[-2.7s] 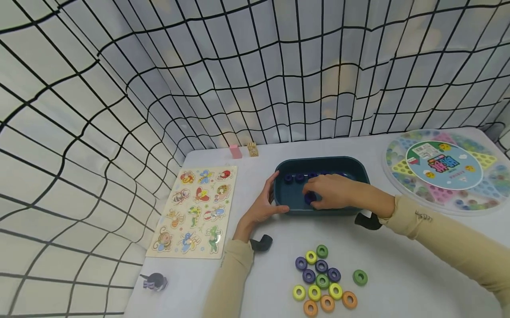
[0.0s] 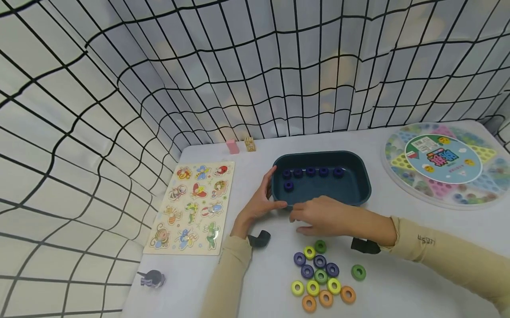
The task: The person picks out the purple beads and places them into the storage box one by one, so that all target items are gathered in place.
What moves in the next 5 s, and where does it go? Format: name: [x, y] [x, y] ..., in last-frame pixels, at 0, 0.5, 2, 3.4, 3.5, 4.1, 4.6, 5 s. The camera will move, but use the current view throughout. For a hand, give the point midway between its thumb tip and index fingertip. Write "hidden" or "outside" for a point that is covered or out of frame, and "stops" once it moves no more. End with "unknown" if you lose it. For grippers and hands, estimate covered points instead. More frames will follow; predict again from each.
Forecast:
purple ring bead: [300, 259] [299, 259] [293, 256] [316, 202] [318, 195] [310, 177] [301, 180] [301, 182]
right hand: [285, 228] [287, 259] [283, 257] [303, 205] [304, 199] [296, 182] [290, 186] [290, 183]

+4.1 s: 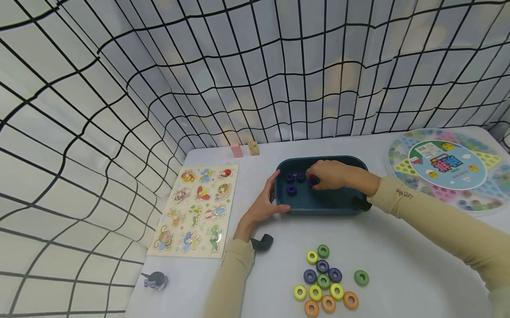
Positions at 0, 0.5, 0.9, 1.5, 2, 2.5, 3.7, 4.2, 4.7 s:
purple ring bead: [313, 181] [305, 184] [305, 186] stops
purple ring bead: [310, 276] [310, 276] [310, 276] [310, 276] [310, 276] [309, 276] [301, 263] [309, 239] [322, 216]
right hand: [300, 185] [293, 190] [293, 186] [297, 202] [297, 241] [299, 274] [291, 264] [297, 242] [308, 220]

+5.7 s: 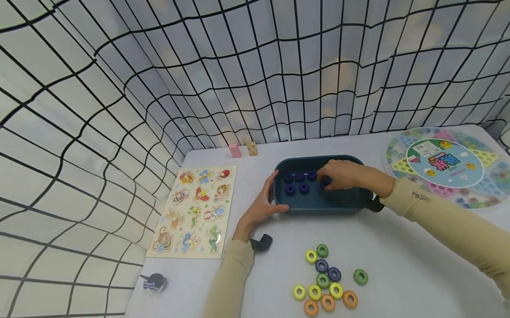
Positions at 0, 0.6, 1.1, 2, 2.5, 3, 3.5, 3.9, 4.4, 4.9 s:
purple ring bead: [334, 275] [334, 275] [334, 275] [334, 275] [334, 275] [338, 272] [344, 256] [351, 219] [340, 187] [330, 180]
right hand: [311, 187] [307, 187] [305, 186] [307, 222] [322, 274] [327, 272] [332, 255] [337, 224] [328, 190] [320, 186]

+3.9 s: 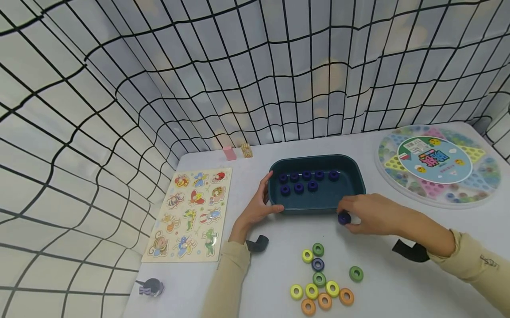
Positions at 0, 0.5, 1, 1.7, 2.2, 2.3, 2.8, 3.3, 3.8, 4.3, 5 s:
purple ring bead: [344, 217] [334, 185] [324, 180] [325, 184] stops
purple ring bead: [317, 264] [317, 264] [317, 264] [317, 264] [317, 264] [317, 264] [317, 264] [319, 267] [330, 261] [338, 201] [335, 181]
right hand: [331, 222] [322, 189] [314, 185] [312, 184] [308, 206] [307, 215] [305, 263] [307, 269] [319, 263] [325, 208] [327, 187]

